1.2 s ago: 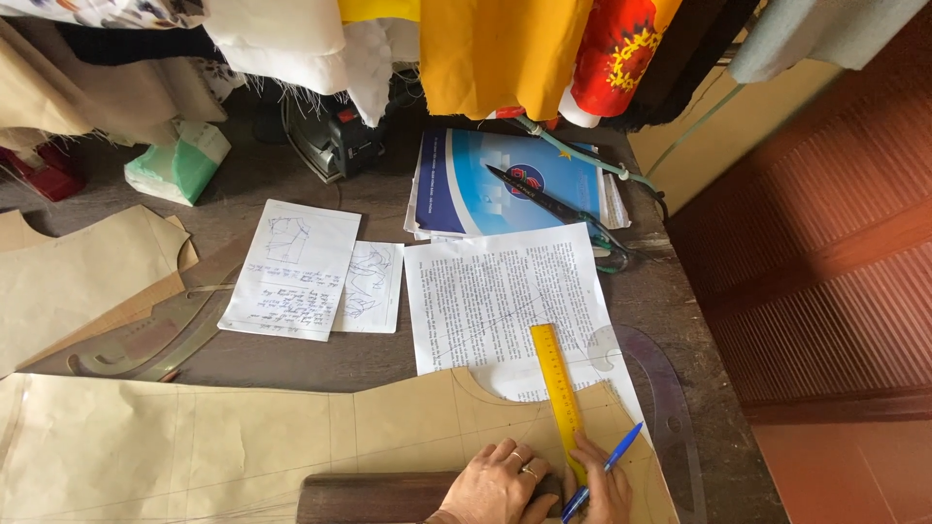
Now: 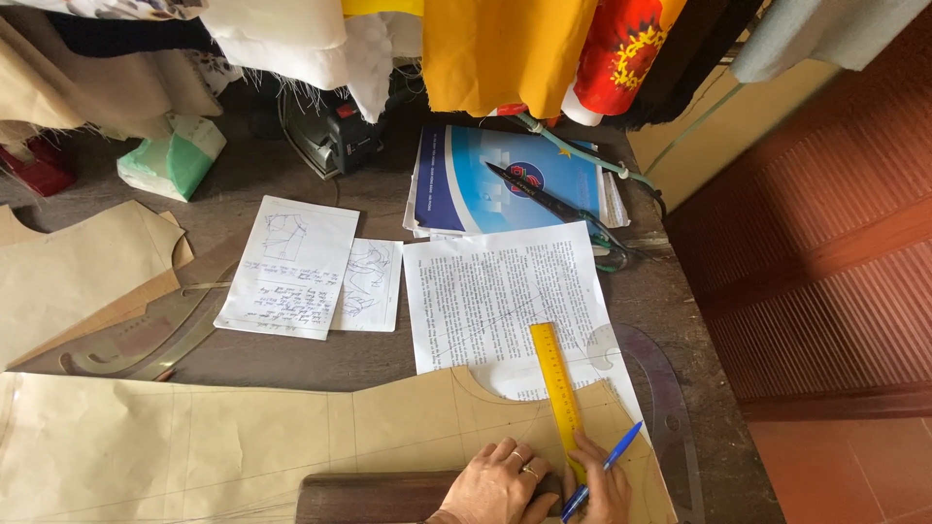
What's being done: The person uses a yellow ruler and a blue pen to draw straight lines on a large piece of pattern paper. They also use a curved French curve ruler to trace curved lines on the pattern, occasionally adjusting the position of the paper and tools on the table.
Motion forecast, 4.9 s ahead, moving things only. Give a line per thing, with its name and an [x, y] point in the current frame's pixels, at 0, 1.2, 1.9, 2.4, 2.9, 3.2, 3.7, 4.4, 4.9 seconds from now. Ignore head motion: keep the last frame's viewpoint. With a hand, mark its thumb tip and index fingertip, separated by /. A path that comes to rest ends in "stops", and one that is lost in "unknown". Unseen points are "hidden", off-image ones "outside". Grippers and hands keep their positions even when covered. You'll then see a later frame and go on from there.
yellow ruler: [574, 444] [574, 444] [574, 444] [574, 444] [574, 444] [574, 444] [574, 444] [574, 444] [576, 473]
blue ballpoint pen: [603, 470] [603, 469] [603, 469] [599, 467] [603, 466] [605, 465] [604, 465] [606, 466] outside
right hand: [571, 465]/[569, 454] [570, 465]/[567, 454] [575, 466]/[569, 454] [570, 459]/[568, 451] [577, 459]/[572, 446] [577, 460]/[574, 448] [577, 460]/[575, 448] [570, 463]/[576, 448] outside

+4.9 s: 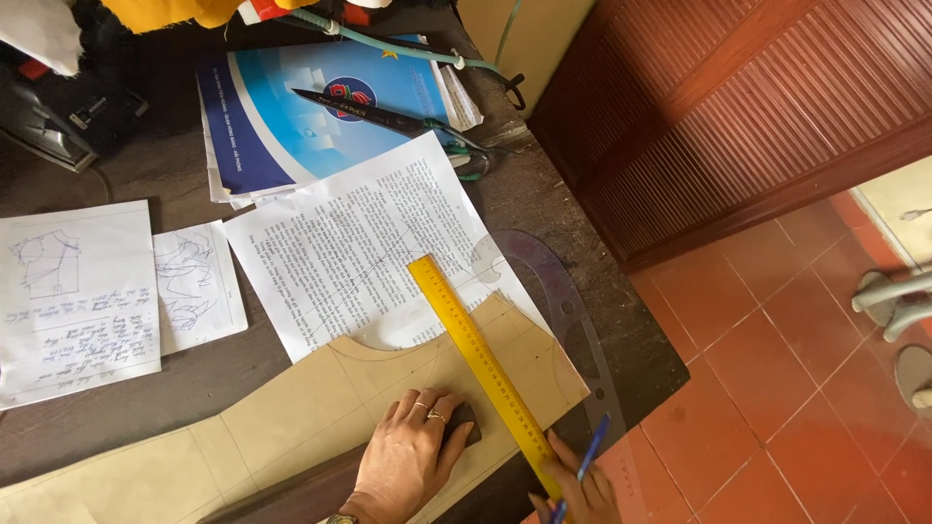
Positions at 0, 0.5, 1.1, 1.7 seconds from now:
yellow ruler: [499, 389] [504, 390] [505, 370] [308, 421]
blue ballpoint pen: [582, 469] [631, 487] [628, 468] [560, 396]
left hand: [468, 426]/[458, 403] [466, 418]/[463, 404] [443, 364]/[443, 320] [283, 439]/[298, 386]
right hand: [533, 490]/[541, 466] [576, 486]/[576, 460] [580, 463]/[579, 459] [491, 457]/[494, 429]

